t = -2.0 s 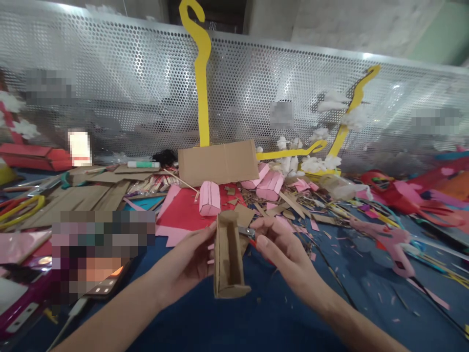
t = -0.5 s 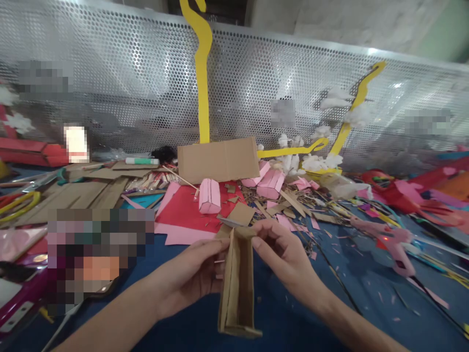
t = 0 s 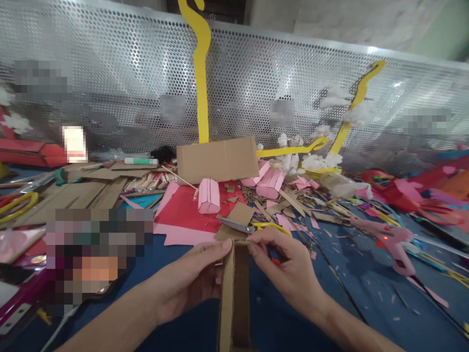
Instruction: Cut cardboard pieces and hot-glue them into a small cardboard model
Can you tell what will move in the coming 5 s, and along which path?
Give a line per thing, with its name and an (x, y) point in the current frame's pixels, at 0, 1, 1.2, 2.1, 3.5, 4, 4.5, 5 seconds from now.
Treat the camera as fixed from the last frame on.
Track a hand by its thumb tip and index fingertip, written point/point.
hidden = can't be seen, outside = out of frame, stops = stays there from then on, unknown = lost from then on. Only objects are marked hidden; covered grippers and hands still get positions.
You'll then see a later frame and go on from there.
small open cardboard model: (236, 298) (234, 298) (235, 281) (217, 244) (219, 246) (221, 245) (227, 250) (228, 253)
pink hot glue gun: (386, 237) (386, 237) (386, 237) (386, 237) hidden (276, 229) (275, 235) (273, 242)
left hand: (236, 242)/(241, 259) (235, 243)/(239, 259) (236, 243)/(241, 256) (216, 231)/(222, 233) (216, 227)/(223, 229) (218, 223)/(227, 227) (222, 230)/(229, 230) (223, 232)/(232, 231)
right hand: (252, 245)/(248, 251) (253, 246)/(252, 254) (256, 239)/(256, 248) (399, 261)/(426, 262) unknown

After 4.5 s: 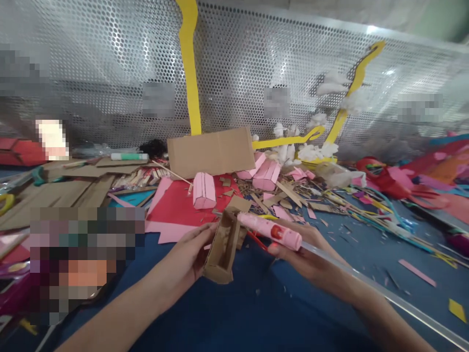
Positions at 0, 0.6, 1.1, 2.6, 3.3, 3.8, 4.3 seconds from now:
small open cardboard model: (224, 245) (225, 249) (224, 252) (224, 255) stops
pink hot glue gun: (272, 228) (270, 235) (272, 238) (267, 229) stops
left hand: (218, 226)/(225, 225) (219, 228)/(228, 226) (223, 228)/(228, 229) (226, 229)/(234, 241) (226, 227)/(232, 239) (227, 229)/(232, 236) (226, 227)/(233, 232)

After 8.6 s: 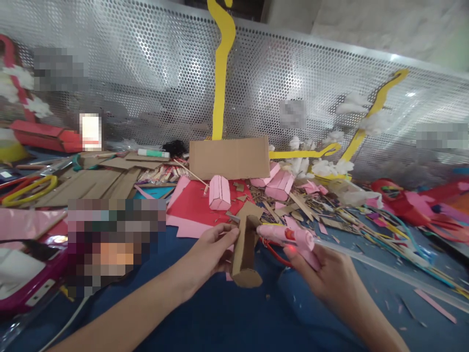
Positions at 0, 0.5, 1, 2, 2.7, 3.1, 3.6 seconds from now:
small open cardboard model: (246, 251) (247, 253) (245, 251) (242, 248) (242, 239) (242, 240) (258, 239)
pink hot glue gun: (288, 236) (287, 236) (289, 235) (295, 233) (299, 232) (308, 233) (317, 233)
left hand: (243, 228)/(243, 232) (244, 228)/(244, 234) (241, 226)/(241, 233) (243, 225)/(244, 230) (239, 223)/(242, 226) (240, 224)/(243, 229) (252, 242)/(253, 223)
right hand: (290, 249)/(308, 273) (289, 248)/(308, 274) (291, 247)/(320, 276) (294, 246)/(324, 272) (299, 244)/(327, 272) (307, 246)/(325, 277) (319, 242)/(324, 282)

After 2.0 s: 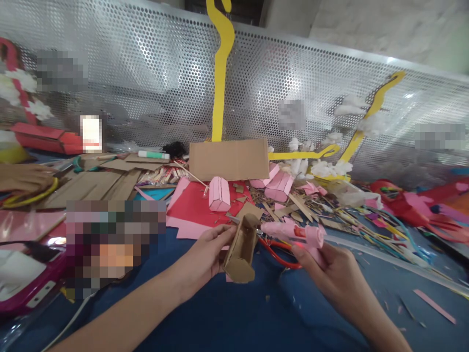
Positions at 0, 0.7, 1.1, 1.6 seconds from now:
small open cardboard model: (242, 248) (242, 240) (242, 241) (257, 239)
pink hot glue gun: (295, 234) (298, 233) (307, 234) (316, 233)
left hand: (243, 226)/(244, 231) (238, 224)/(241, 226) (240, 225)/(243, 229) (252, 242)/(253, 223)
right hand: (294, 246)/(323, 272) (298, 244)/(326, 272) (307, 246)/(325, 277) (318, 242)/(323, 282)

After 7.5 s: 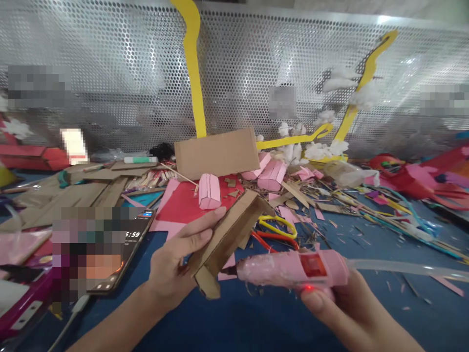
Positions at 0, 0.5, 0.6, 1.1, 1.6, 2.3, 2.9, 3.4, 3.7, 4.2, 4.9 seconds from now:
small open cardboard model: (227, 241) (222, 223) (221, 223) (227, 234) (235, 245) (235, 246) (232, 242) (232, 244) (233, 244) (233, 239) (232, 238)
pink hot glue gun: (295, 270) (322, 241) (331, 233) (321, 228) (297, 236) (299, 235) (304, 235) (305, 237) (300, 236) (299, 234) (298, 232)
left hand: (197, 232)/(208, 224) (223, 248)/(207, 223) (223, 247)/(206, 225) (225, 254)/(215, 232) (232, 261)/(228, 246) (230, 263)/(227, 246) (227, 259)/(225, 241) (230, 263)/(223, 240) (232, 264)/(225, 237) (230, 260)/(227, 232) (230, 255)/(222, 235)
right hand: (298, 289)/(293, 292) (318, 256)/(316, 279) (325, 247)/(332, 286) (309, 245)/(323, 276) (292, 249)/(303, 269) (293, 249)/(300, 266) (296, 248)/(312, 273) (296, 250)/(313, 277) (294, 249)/(304, 270) (295, 249)/(315, 276) (295, 251)/(317, 278)

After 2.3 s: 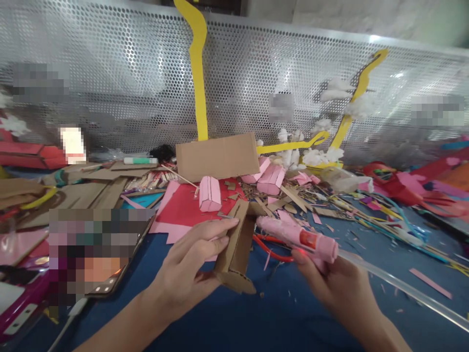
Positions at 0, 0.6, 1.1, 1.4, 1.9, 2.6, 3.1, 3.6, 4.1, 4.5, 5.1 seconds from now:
small open cardboard model: (238, 247) (236, 244) (236, 246) (236, 246) (236, 242) (235, 240) (230, 231) (224, 219) (221, 216) (234, 230) (235, 232)
pink hot glue gun: (299, 238) (304, 238) (305, 240) (300, 239) (299, 237) (298, 235) (303, 234) (310, 230) (306, 236) (283, 255) (281, 257)
left hand: (233, 265)/(232, 247) (230, 260)/(230, 243) (232, 264)/(228, 242) (235, 266)/(229, 239) (232, 262)/(230, 234) (233, 257)/(226, 237) (228, 249)/(219, 227) (219, 236)/(209, 222) (212, 218)/(224, 200) (221, 231)/(235, 213) (221, 234)/(236, 215)
right hand: (293, 251)/(300, 268) (296, 250)/(312, 275) (296, 252)/(313, 280) (295, 251)/(304, 273) (295, 251)/(314, 278) (296, 253)/(316, 280) (298, 250)/(318, 278) (304, 244)/(326, 275) (303, 251)/(319, 281) (282, 265)/(303, 288) (281, 266)/(288, 273)

